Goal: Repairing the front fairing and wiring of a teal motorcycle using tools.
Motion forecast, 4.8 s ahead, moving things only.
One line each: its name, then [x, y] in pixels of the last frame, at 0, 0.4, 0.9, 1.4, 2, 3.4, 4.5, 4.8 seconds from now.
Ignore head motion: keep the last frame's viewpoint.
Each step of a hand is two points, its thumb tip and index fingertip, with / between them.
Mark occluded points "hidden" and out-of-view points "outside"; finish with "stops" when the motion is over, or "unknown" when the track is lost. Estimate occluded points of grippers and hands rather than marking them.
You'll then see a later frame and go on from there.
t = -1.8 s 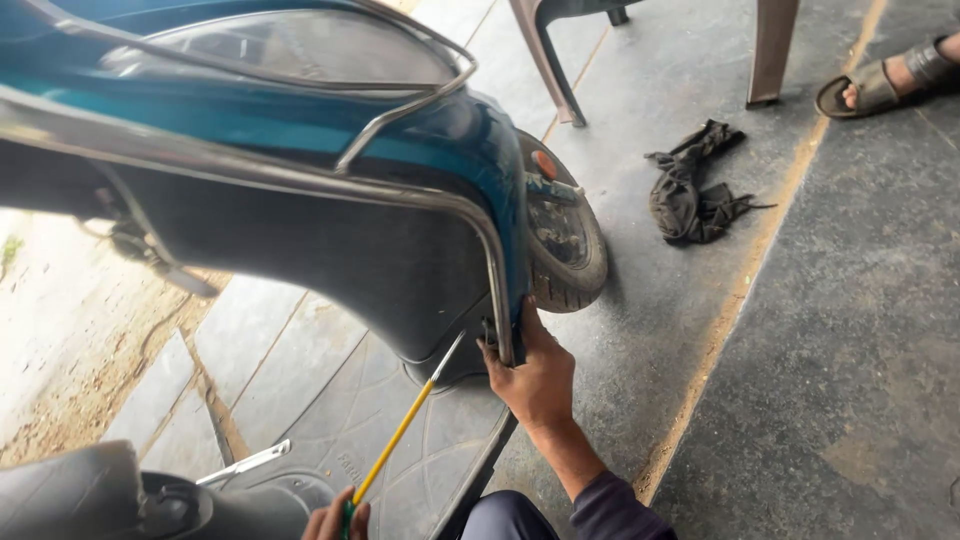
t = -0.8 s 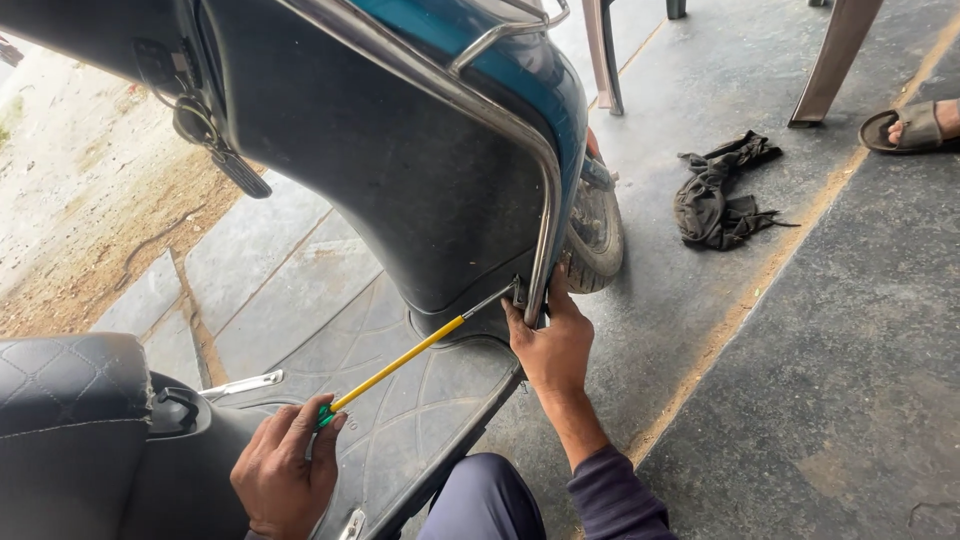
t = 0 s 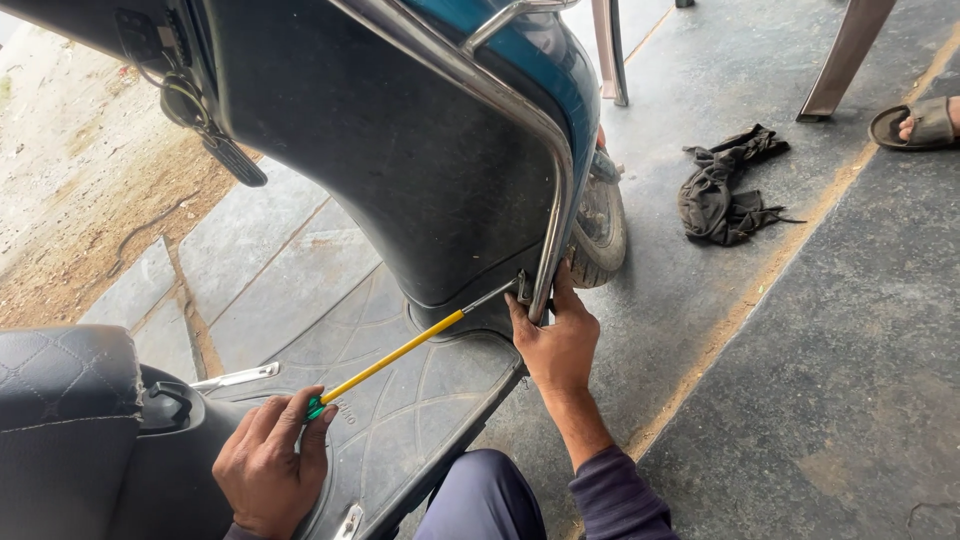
yellow screwdriver with green handle: [402, 353] [406, 350] [400, 351] [400, 350] [380, 349] [430, 411] [466, 386] [480, 378]
left hand: [333, 403]/[318, 386] [333, 403]/[319, 382] [328, 401]/[314, 382] [328, 399]/[313, 380] [298, 391]/[291, 362] [231, 355]/[273, 304] [479, 424]/[494, 412] [441, 413]/[437, 382]
right hand: [510, 295]/[557, 257] [511, 300]/[557, 261] [514, 300]/[559, 259] [513, 300]/[558, 259] [496, 329]/[554, 296] [351, 483]/[350, 479] [190, 479]/[231, 445] [472, 333]/[468, 326]

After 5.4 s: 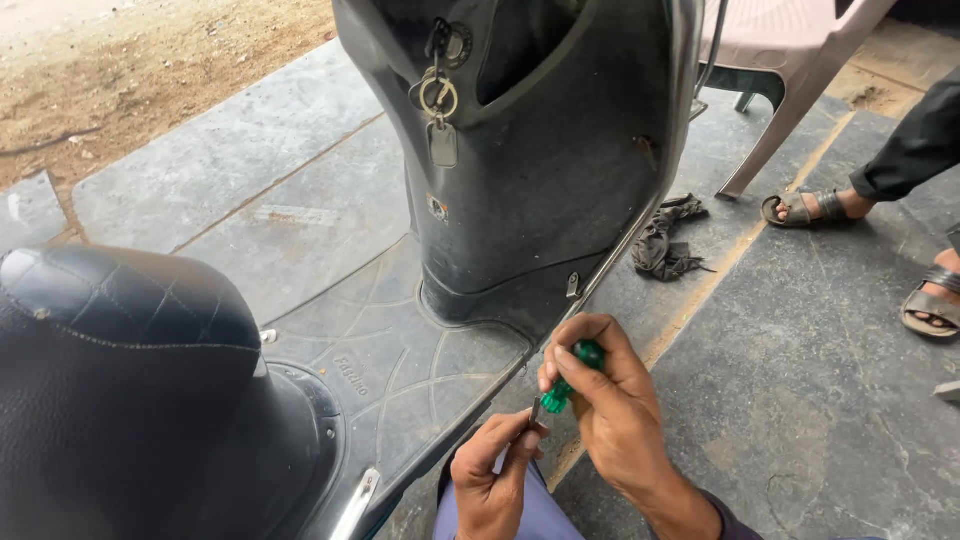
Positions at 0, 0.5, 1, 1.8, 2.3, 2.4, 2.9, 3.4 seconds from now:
yellow screwdriver with green handle: [561, 390] [535, 395] [540, 419] [466, 388] [459, 357] [459, 357] [443, 344] [460, 349]
left hand: [536, 433]/[536, 409] [529, 436]/[527, 410] [523, 449]/[534, 450] [526, 372]/[531, 338] [534, 317]/[538, 295] [533, 317]/[537, 296] [527, 313]/[534, 298] [534, 318]/[538, 309]
right hand: [569, 354]/[564, 345] [527, 365]/[521, 358] [519, 388]/[523, 353] [404, 438]/[369, 394] [373, 413]/[324, 413] [370, 412]/[325, 414] [349, 395]/[321, 371] [315, 391]/[360, 398]

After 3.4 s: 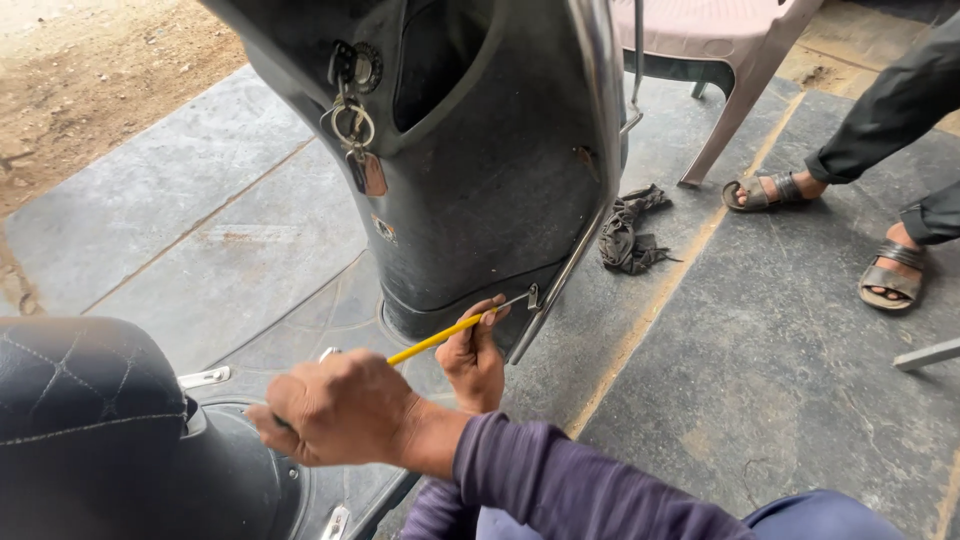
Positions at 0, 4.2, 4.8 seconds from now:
yellow screwdriver with green handle: [411, 353] [398, 442] [331, 440]
left hand: [490, 312]/[493, 302] [211, 505]/[247, 457] [229, 473]/[209, 457]
right hand: [249, 416]/[303, 417] [246, 499]/[248, 499] [503, 498]/[507, 468]

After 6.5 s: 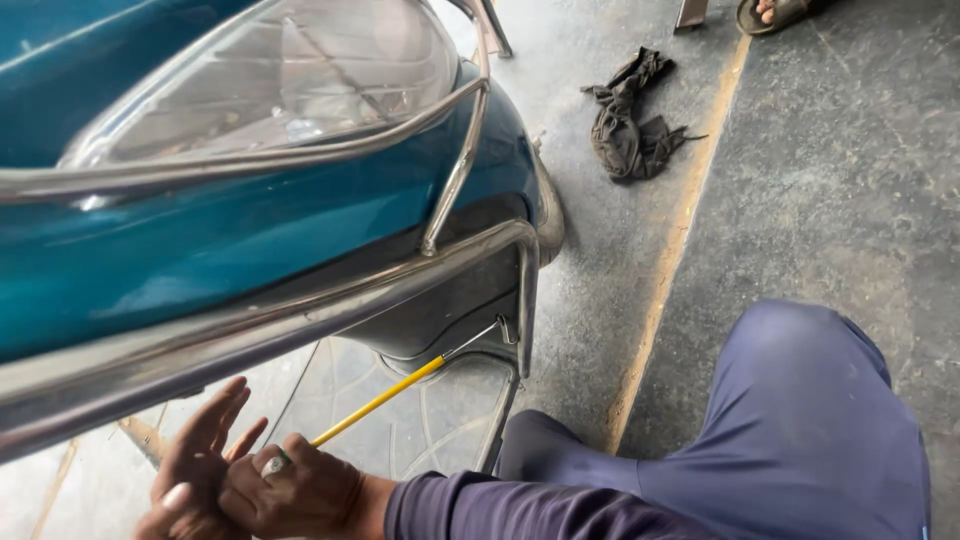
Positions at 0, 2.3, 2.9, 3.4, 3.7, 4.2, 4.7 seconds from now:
yellow screwdriver with green handle: [367, 408] [575, 509] [621, 478] [600, 473] [610, 437] [724, 413] [739, 396]
left hand: [210, 473]/[219, 392] outside [562, 374]/[469, 353] [546, 373]/[485, 339] [555, 350]/[494, 314] [549, 326]/[489, 289] [583, 278]/[456, 286]
right hand: [235, 491]/[249, 481] outside outside [613, 521]/outside [619, 468]/[622, 512] [772, 460]/[768, 490] [765, 429]/[748, 444]

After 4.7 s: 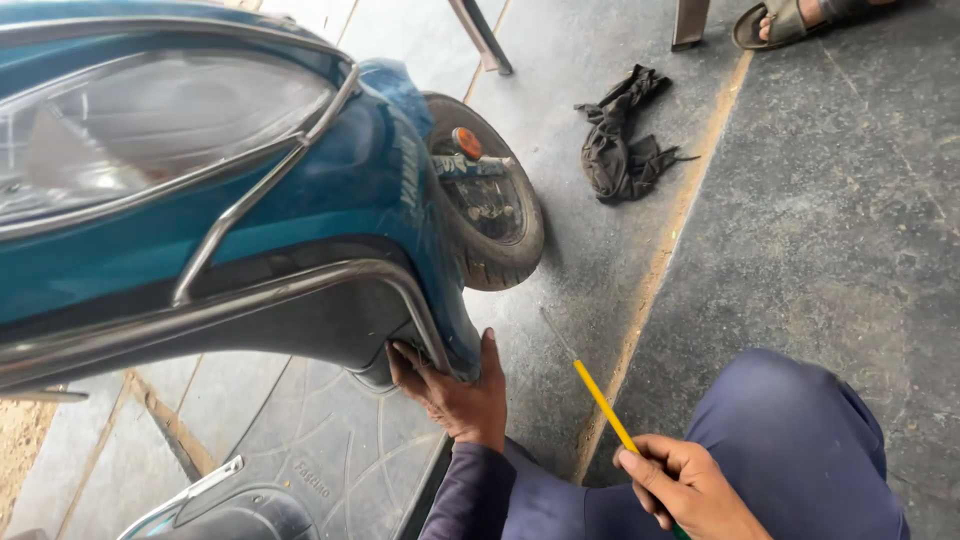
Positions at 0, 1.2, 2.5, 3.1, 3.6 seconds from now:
yellow screwdriver with green handle: [618, 428] hidden [655, 439] [504, 329] [503, 324]
left hand: [493, 334]/[392, 338] [462, 380]/[393, 382] [514, 393]/[482, 344] [455, 392]/[423, 375] [497, 423]/[482, 391]

